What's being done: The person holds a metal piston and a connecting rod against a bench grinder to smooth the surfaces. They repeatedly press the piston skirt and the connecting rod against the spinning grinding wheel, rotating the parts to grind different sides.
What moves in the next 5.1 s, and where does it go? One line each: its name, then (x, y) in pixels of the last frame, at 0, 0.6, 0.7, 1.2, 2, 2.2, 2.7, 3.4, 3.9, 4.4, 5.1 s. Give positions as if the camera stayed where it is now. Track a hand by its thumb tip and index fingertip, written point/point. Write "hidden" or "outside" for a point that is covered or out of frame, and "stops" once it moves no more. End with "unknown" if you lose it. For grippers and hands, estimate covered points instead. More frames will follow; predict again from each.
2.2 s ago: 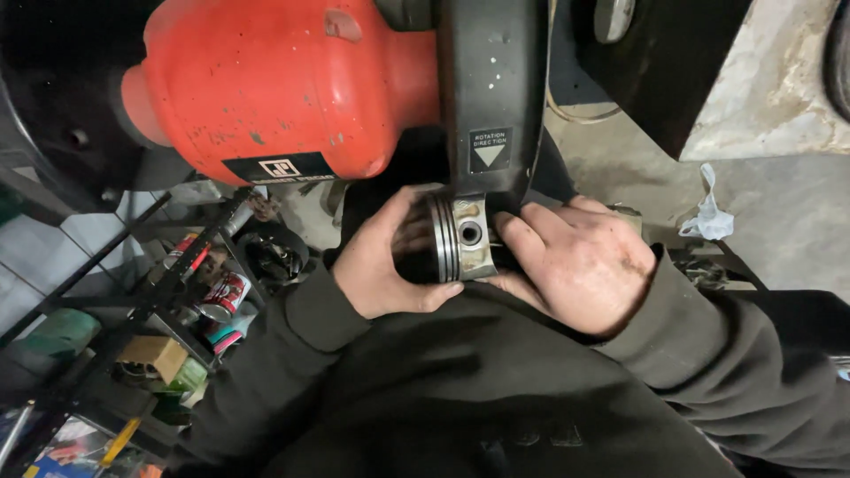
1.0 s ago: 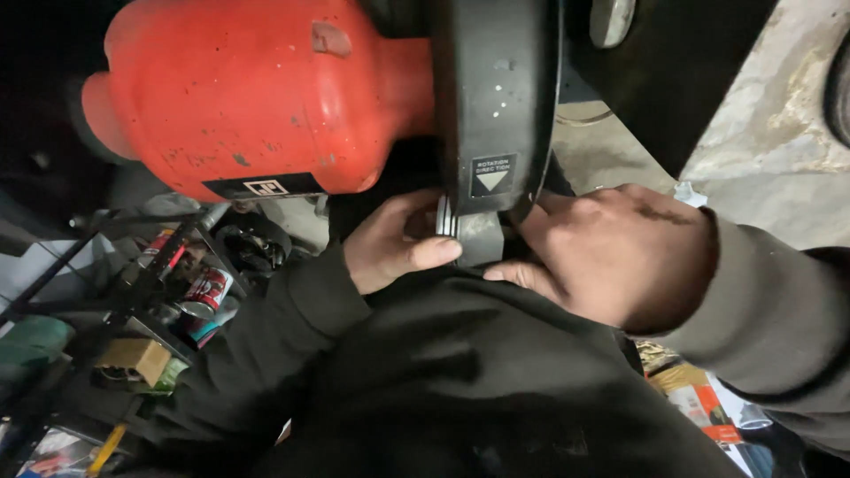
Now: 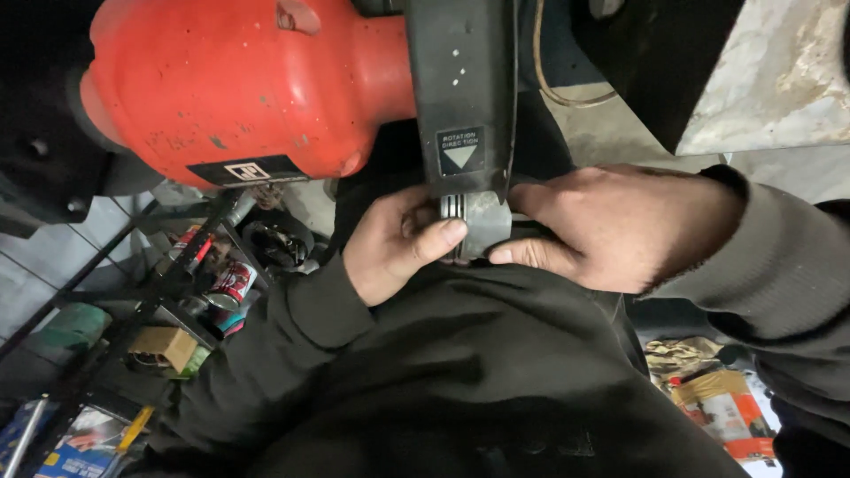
metal piston with connecting rod: (481, 224) (476, 221) (478, 219) (480, 217) (476, 212) (468, 242) (473, 245) (454, 212) stops
left hand: (458, 229)/(471, 197) (442, 207)/(466, 211) (444, 208)/(466, 212) (441, 203)/(468, 219) (439, 213)/(455, 202) (447, 300)/(445, 193) (444, 302)/(448, 191) (420, 220)/(436, 171) (420, 220)/(438, 172) (423, 201)/(438, 195) (421, 203)/(449, 192)
right hand: (505, 262)/(529, 229) (498, 254)/(514, 220) (495, 251)/(508, 219) (496, 248)/(504, 223) (492, 259)/(520, 226) (492, 305)/(507, 233) (498, 302)/(512, 232) (461, 261)/(514, 212) (476, 253)/(525, 215) (460, 254)/(507, 219) (457, 287)/(501, 197)

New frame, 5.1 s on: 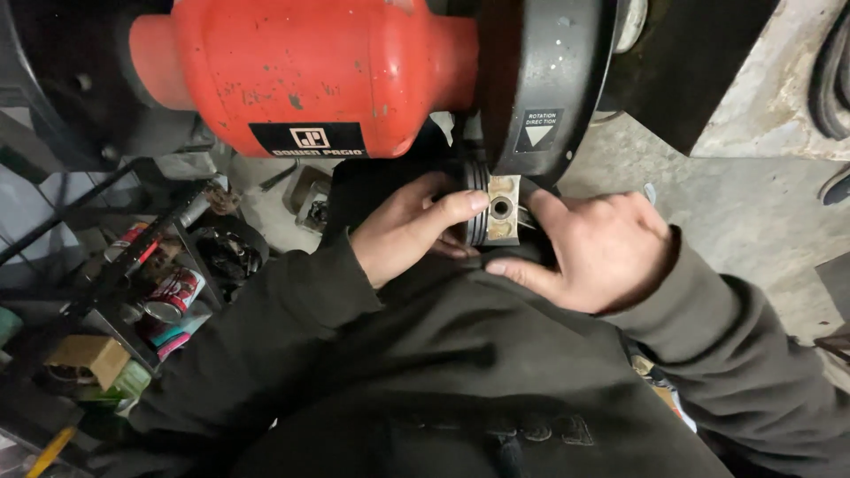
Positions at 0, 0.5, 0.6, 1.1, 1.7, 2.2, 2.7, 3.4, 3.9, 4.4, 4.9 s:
metal piston with connecting rod: (498, 210) (497, 210) (495, 208) (489, 205) (486, 193) (489, 201) (493, 199) (509, 203) (510, 205) (526, 201) (516, 202)
left hand: (474, 197)/(484, 194) (472, 176)/(500, 201) (469, 171)/(496, 202) (462, 165)/(494, 202) (454, 162)/(486, 199) (468, 179)/(478, 206) (469, 177)/(472, 206) (489, 197)/(485, 191) (492, 208)/(487, 187) (509, 210)/(501, 183) (502, 194)/(497, 193)
right hand: (497, 276)/(531, 202) (501, 250)/(524, 190) (504, 246)/(528, 193) (503, 240)/(525, 197) (495, 234)/(536, 197) (487, 242)/(526, 201) (488, 247)/(534, 212) (499, 255)/(544, 213) (500, 254)/(538, 210) (505, 248)/(545, 214) (505, 248)/(546, 208)

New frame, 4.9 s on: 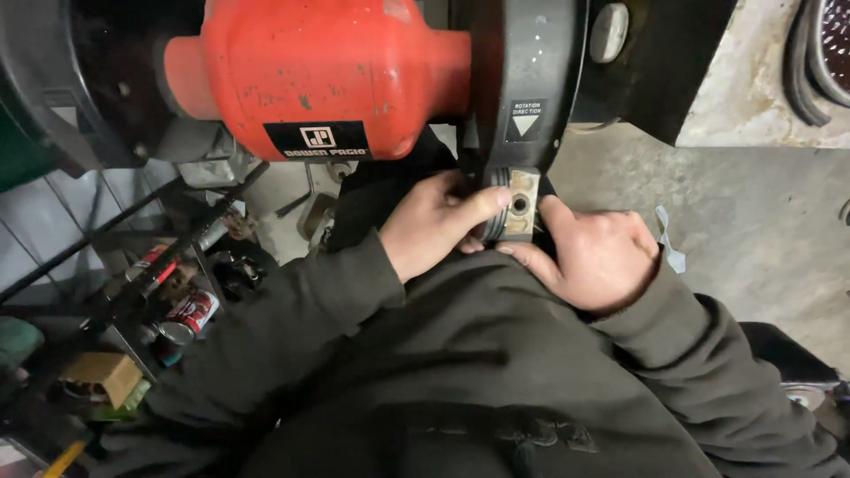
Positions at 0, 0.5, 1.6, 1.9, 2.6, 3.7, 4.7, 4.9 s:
metal piston with connecting rod: (515, 206) (502, 209) (496, 210) (494, 216) (502, 201) (508, 201) stops
left hand: (501, 197)/(499, 199) (477, 175)/(496, 221) (464, 175)/(477, 234) (475, 206)/(470, 207) (487, 228)/(486, 181) (492, 200)/(486, 186) (496, 196)/(484, 202) (498, 195)/(484, 207)
right hand: (505, 249)/(544, 211) (502, 244)/(535, 217) (499, 266)/(523, 217) (502, 266)/(532, 216) (511, 234)/(538, 201) (529, 218)/(561, 216) (530, 220)/(560, 199) (530, 221)/(563, 210)

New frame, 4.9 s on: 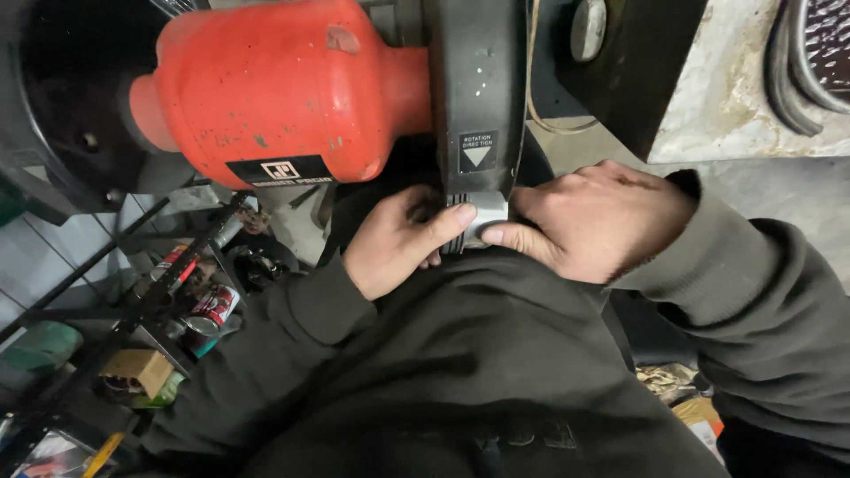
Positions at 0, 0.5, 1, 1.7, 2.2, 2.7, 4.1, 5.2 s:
metal piston with connecting rod: (481, 218) (475, 250) (460, 235) (470, 226) (468, 221) (469, 221) (474, 219) (463, 231)
left hand: (464, 214)/(457, 221) (453, 307)/(452, 203) (446, 286)/(439, 186) (453, 248)/(446, 198) (446, 229)/(442, 198) (445, 222)/(445, 203) (457, 225)/(454, 200) (448, 262)/(436, 197)
right hand: (495, 243)/(534, 223) (502, 312)/(520, 240) (493, 282)/(514, 227) (488, 260)/(516, 224) (484, 251)/(517, 233) (487, 264)/(515, 230) (478, 248)/(517, 223) (474, 278)/(510, 236)

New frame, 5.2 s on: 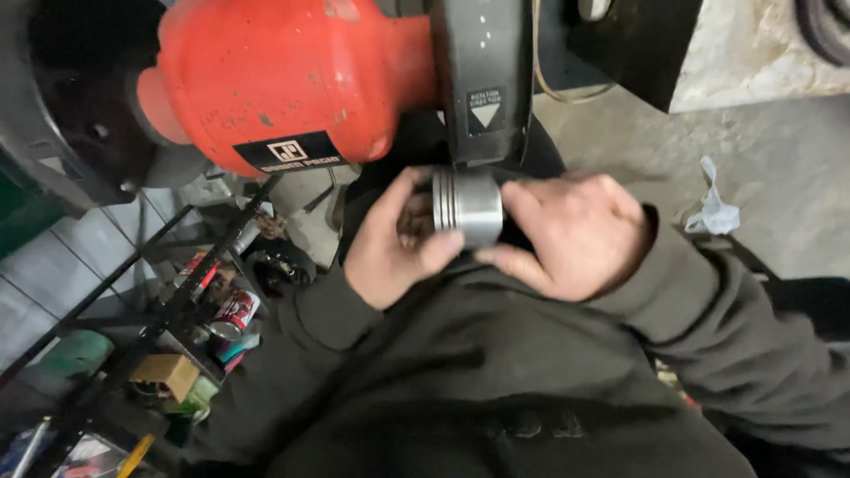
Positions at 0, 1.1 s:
metal piston with connecting rod: (470, 208) (484, 192)
left hand: (456, 239)/(442, 177) (467, 220)/(466, 189)
right hand: (482, 254)/(518, 212) (491, 228)/(532, 200)

